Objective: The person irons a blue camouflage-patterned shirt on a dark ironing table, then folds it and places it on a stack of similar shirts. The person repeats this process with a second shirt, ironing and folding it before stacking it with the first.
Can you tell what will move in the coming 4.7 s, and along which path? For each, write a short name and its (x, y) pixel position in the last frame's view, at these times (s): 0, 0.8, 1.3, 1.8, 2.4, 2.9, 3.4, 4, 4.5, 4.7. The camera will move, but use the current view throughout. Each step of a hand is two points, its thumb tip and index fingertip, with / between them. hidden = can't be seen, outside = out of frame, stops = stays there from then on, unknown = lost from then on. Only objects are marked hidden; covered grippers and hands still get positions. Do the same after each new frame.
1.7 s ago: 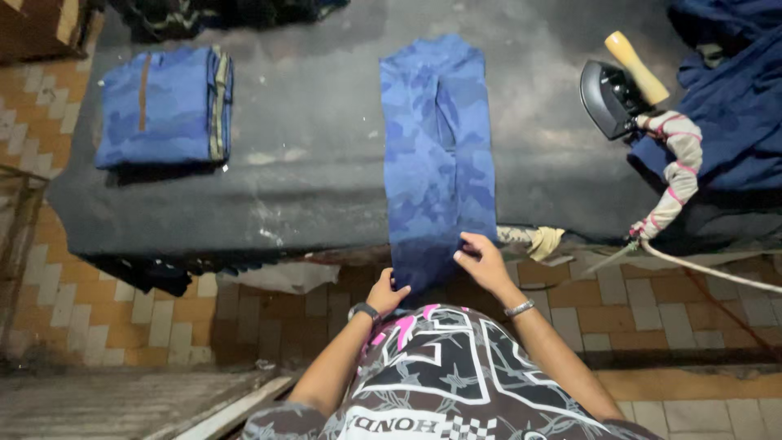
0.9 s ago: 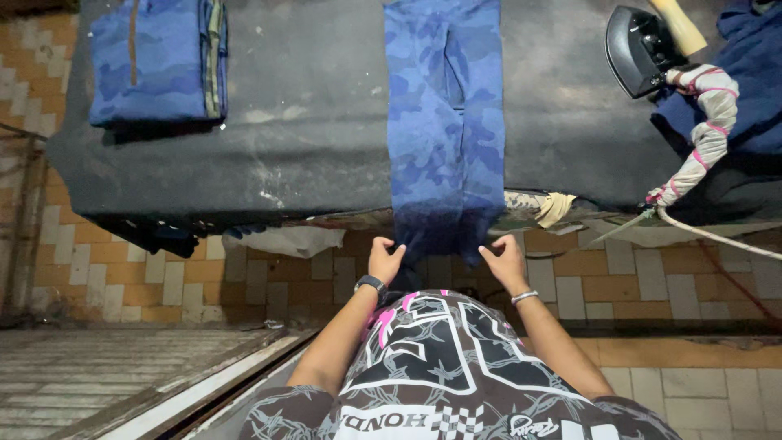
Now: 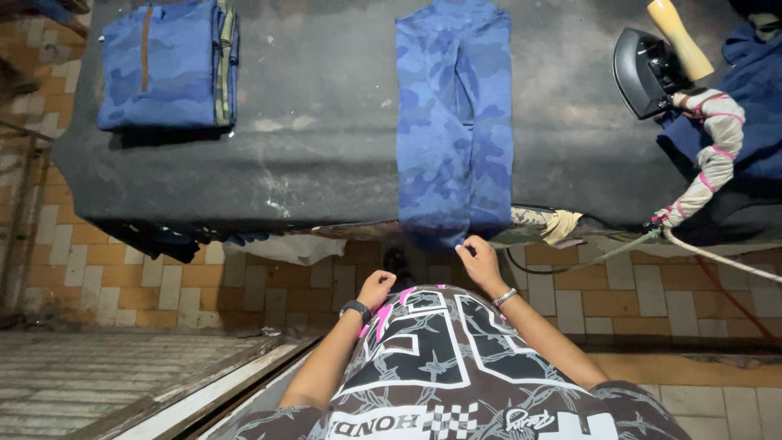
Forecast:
blue camouflage zip-neck shirt: (455, 132) (458, 126) (457, 127) (451, 123) (452, 139) (446, 148) (453, 141) (455, 141) (454, 141) (452, 124)
left hand: (398, 272)/(397, 273) (448, 249)/(441, 247) (452, 258)/(450, 247) (413, 244)/(412, 246) (420, 260)/(412, 248) (415, 274)/(413, 273) (412, 286)/(407, 277) (420, 287)/(417, 280) (411, 262)/(403, 248) (409, 218)/(412, 211)
right hand: (458, 245)/(464, 246) (459, 235)/(468, 237) (461, 237)/(464, 237) (483, 231)/(487, 231) (475, 268)/(477, 266) (471, 277)/(475, 282) (469, 281)/(473, 278) (466, 280)/(481, 264) (471, 266)/(474, 258) (500, 222)/(494, 222)

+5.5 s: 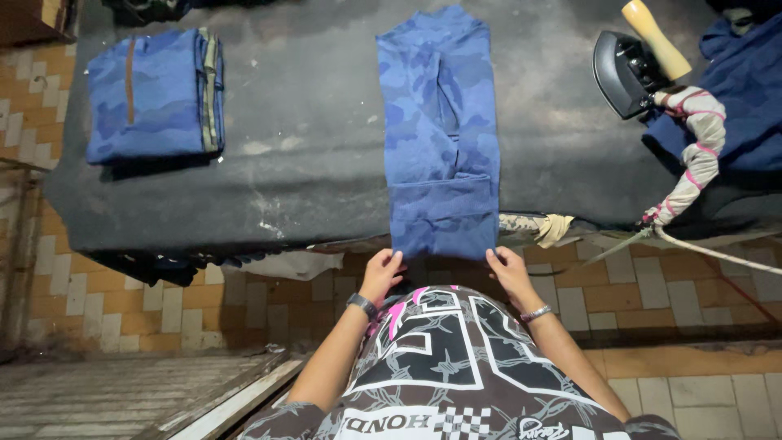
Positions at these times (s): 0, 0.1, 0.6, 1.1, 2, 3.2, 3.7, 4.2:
blue camouflage zip-neck shirt: (440, 137) (439, 139) (445, 142) (458, 82) (450, 101) (446, 108) (448, 104) (452, 98)
left hand: (399, 257)/(400, 258) (394, 265)/(397, 266) (393, 259)/(387, 251) (417, 87)/(400, 73) (407, 127)/(393, 121) (392, 53)/(391, 39) (401, 43)/(387, 39) (417, 33)/(409, 30)
right hand: (488, 254)/(488, 262) (500, 262)/(497, 266) (516, 261)/(523, 256) (520, 91)/(529, 82) (494, 121)/(499, 120) (460, 69)/(468, 75) (457, 68)/(465, 74) (460, 66)/(469, 69)

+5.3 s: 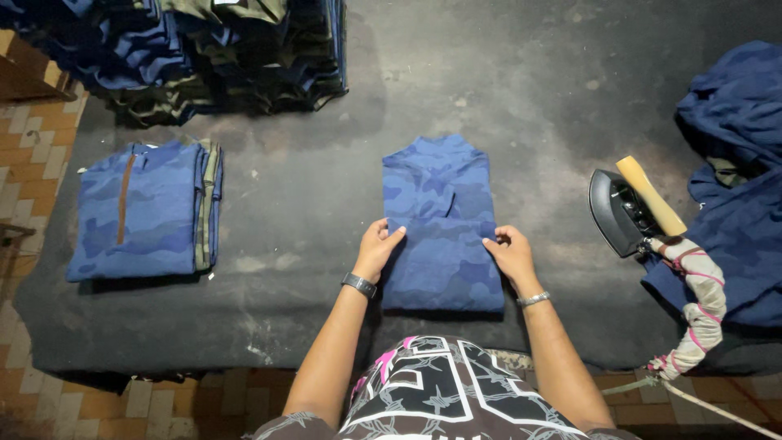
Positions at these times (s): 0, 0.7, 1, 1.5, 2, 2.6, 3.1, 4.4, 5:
blue camouflage zip-neck shirt: (440, 226) (442, 225) (440, 232) (439, 229) (443, 226) (447, 229) (441, 215) (446, 202) (443, 200)
left hand: (404, 232)/(399, 222) (421, 298)/(430, 290) (423, 302)/(428, 293) (423, 298)/(430, 290) (400, 239)/(407, 238) (405, 253)/(406, 242) (395, 221)/(388, 212) (392, 207)/(382, 193) (392, 252)/(390, 250)
right hand: (484, 240)/(491, 235) (470, 212)/(468, 208) (445, 212)/(441, 206) (439, 221)/(441, 204) (501, 236)/(495, 235) (502, 248)/(502, 245) (486, 215)/(496, 206) (503, 208)/(508, 199) (502, 248)/(507, 242)

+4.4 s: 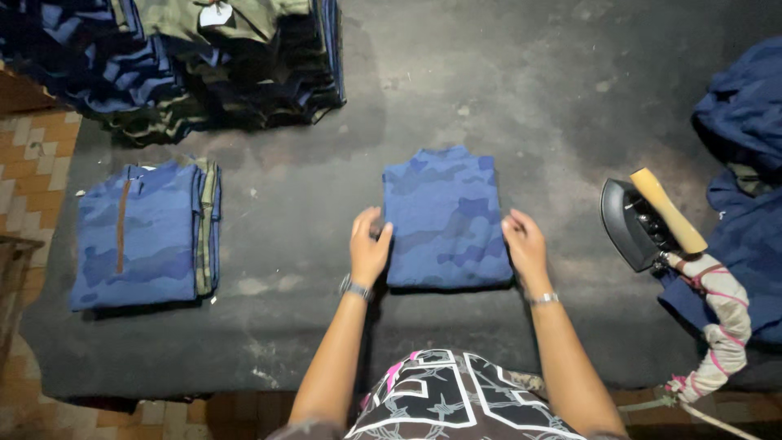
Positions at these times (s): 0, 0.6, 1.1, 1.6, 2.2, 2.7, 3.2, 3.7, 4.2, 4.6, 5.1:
steam iron with wooden handle: (644, 219) (644, 219) (644, 219) (644, 219) (644, 219) (644, 219) (644, 219) (644, 219) (644, 219) (670, 211) (611, 208)
left hand: (389, 228)/(378, 213) (391, 275)/(389, 272) (397, 281)/(389, 262) (439, 220)/(416, 193) (428, 211)/(410, 186) (383, 173)/(378, 180) (383, 173)/(383, 183) (386, 174)/(379, 176) (459, 232)/(446, 207) (453, 273)/(445, 245) (510, 299)/(516, 258)
right hand: (505, 225)/(510, 213) (505, 266)/(510, 259) (493, 271)/(504, 255) (439, 219)/(452, 187) (441, 210)/(453, 180) (481, 163)/(486, 174) (487, 166)/(487, 171) (484, 169)/(490, 170) (487, 160)/(490, 159) (687, 182)/(723, 179) (624, 212)/(643, 203)

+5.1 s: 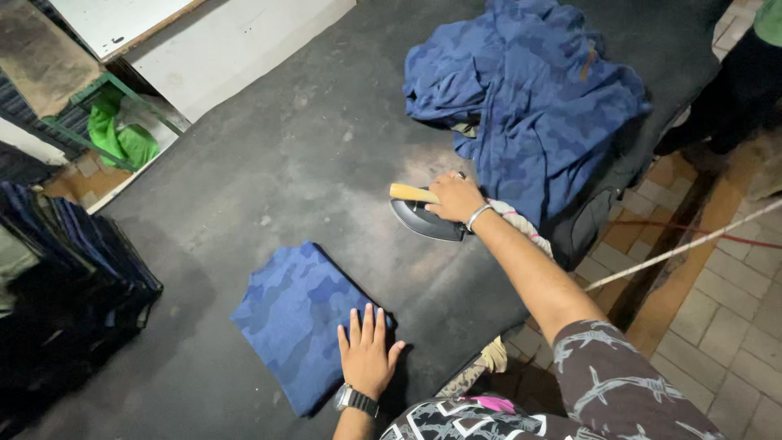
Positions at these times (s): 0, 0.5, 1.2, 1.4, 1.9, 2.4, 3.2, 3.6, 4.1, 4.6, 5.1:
blue camouflage zip-neck shirt: (308, 323) (308, 323) (308, 323) (308, 323) (308, 323) (308, 323) (308, 323) (308, 323) (308, 323) (315, 320) (310, 306)
steam iron with wooden handle: (428, 210) (434, 201) (315, 255) (314, 259) (368, 317) (338, 332) (272, 315) (322, 387) (427, 236) (426, 225) (426, 225)
left hand: (402, 341)/(381, 307) (303, 404)/(301, 400) (320, 397)/(319, 389) (310, 401)/(311, 393) (310, 396)/(309, 388) (309, 400)/(289, 392) (309, 406)/(299, 406) (270, 417)/(269, 420) outside (317, 367)/(314, 375) (292, 369)/(304, 361)
right hand: (427, 211)/(434, 196) (429, 205)/(440, 193) (306, 259)/(312, 241) (307, 262)/(314, 244) (371, 326)/(378, 307) (341, 339)/(337, 322) (275, 320)/(267, 298) (339, 382)/(329, 371) (427, 230)/(432, 214) (344, 383)/(314, 360) (297, 378)/(277, 367)

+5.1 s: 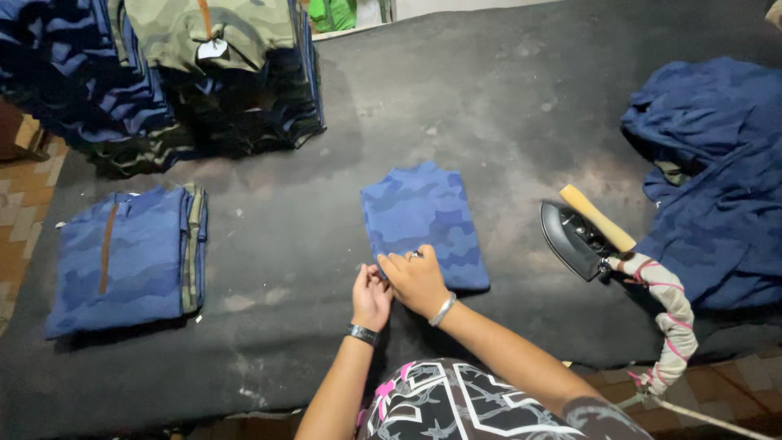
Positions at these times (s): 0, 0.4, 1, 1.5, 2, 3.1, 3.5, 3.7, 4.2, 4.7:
blue camouflage zip-neck shirt: (423, 230) (369, 275) (405, 213) (413, 219) (416, 229) (405, 249) stops
steam iron with wooden handle: (583, 233) (583, 233) (583, 233) (583, 233) (583, 233) (542, 238) (451, 223) (425, 196) (426, 197) (375, 236)
left hand: (367, 266)/(380, 268) (363, 261)/(378, 250) (355, 211)/(335, 194) (367, 274)/(361, 267) (373, 275)/(360, 273) (430, 295)/(415, 259) (382, 305)/(377, 287) (353, 324)/(343, 308) (346, 318)/(337, 305) (345, 319)/(337, 307)
right hand: (389, 276)/(382, 255) (366, 333)/(349, 316) (461, 260)/(468, 252) (465, 267)/(474, 258) (466, 265)/(475, 262) (546, 236)/(562, 228) (459, 221)/(470, 206) (429, 193)/(436, 179) (432, 194)/(441, 179) (386, 232)/(387, 215)

